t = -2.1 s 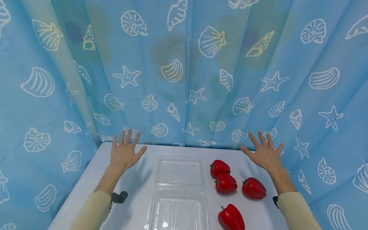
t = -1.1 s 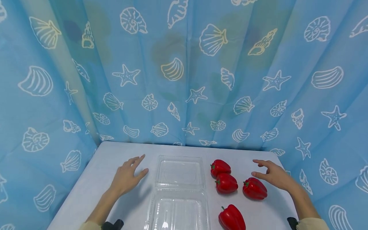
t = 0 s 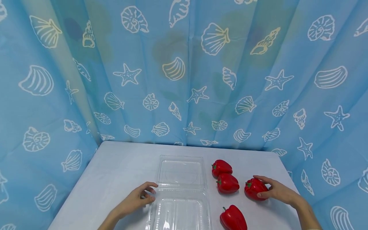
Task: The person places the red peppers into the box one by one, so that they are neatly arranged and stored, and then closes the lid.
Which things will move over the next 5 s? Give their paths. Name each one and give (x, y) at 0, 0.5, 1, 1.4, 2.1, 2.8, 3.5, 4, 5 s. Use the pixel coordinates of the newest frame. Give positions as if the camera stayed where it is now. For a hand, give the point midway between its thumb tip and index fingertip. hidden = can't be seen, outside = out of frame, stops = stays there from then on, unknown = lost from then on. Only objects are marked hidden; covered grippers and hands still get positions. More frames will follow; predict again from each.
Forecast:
red bell pepper: (256, 190) (257, 190) (257, 189) (257, 188) (256, 182) (251, 178) (242, 177) (234, 176) (224, 179)
right hand: (256, 184) (257, 185) (257, 184) (257, 183) (256, 176) (252, 173) (243, 172) (237, 172) (227, 174)

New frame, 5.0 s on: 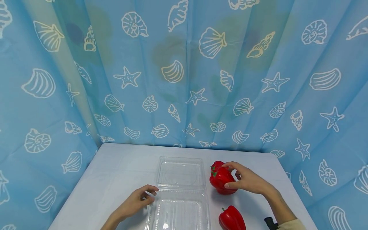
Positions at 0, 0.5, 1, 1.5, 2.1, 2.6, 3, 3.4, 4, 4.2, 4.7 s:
red bell pepper: (223, 179) (217, 181) (210, 184) (202, 188) (196, 191) (194, 195) (194, 197) (194, 201) stops
right hand: (225, 174) (220, 177) (213, 179) (206, 183) (200, 187) (198, 191) (198, 194) (198, 197) stops

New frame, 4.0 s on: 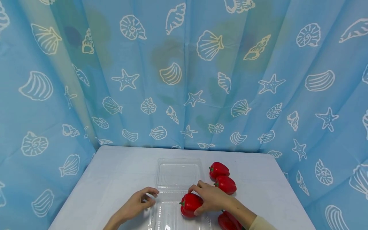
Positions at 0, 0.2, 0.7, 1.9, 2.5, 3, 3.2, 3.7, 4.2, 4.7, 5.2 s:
right hand: (196, 201) (196, 201) (196, 201) (202, 196) (213, 198) (227, 202) (229, 205) (230, 210) stops

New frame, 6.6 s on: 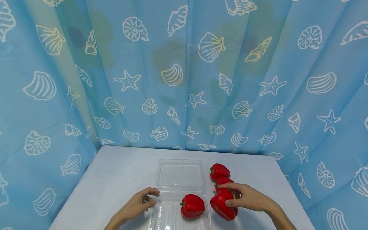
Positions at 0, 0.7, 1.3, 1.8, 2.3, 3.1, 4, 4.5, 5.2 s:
red bell pepper: (224, 204) (217, 203) (210, 206) (201, 215) (200, 218) (198, 223) stops
right hand: (224, 192) (218, 189) (213, 195) (205, 203) (204, 209) (199, 216) (198, 217) (197, 220) (196, 220)

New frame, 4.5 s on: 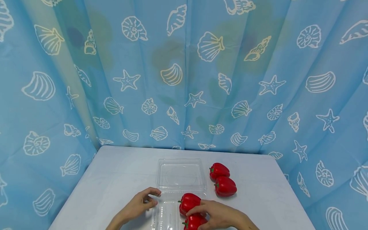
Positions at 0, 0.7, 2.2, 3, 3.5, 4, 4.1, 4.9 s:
right hand: (197, 219) (196, 219) (207, 196) (220, 180) (224, 181) stops

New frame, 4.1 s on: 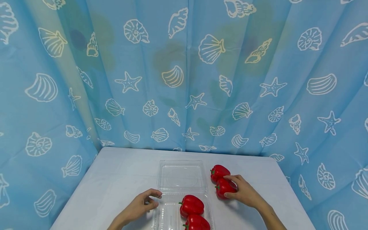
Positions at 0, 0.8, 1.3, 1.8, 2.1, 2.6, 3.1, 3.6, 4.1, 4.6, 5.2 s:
red bell pepper: (226, 188) (226, 189) (226, 189) (224, 186) (219, 183) (209, 182) (195, 184) (182, 189) (175, 194) (174, 196) (172, 196)
right hand: (226, 184) (226, 186) (226, 186) (224, 182) (220, 179) (210, 177) (198, 179) (185, 184) (179, 188) (178, 191) (175, 191)

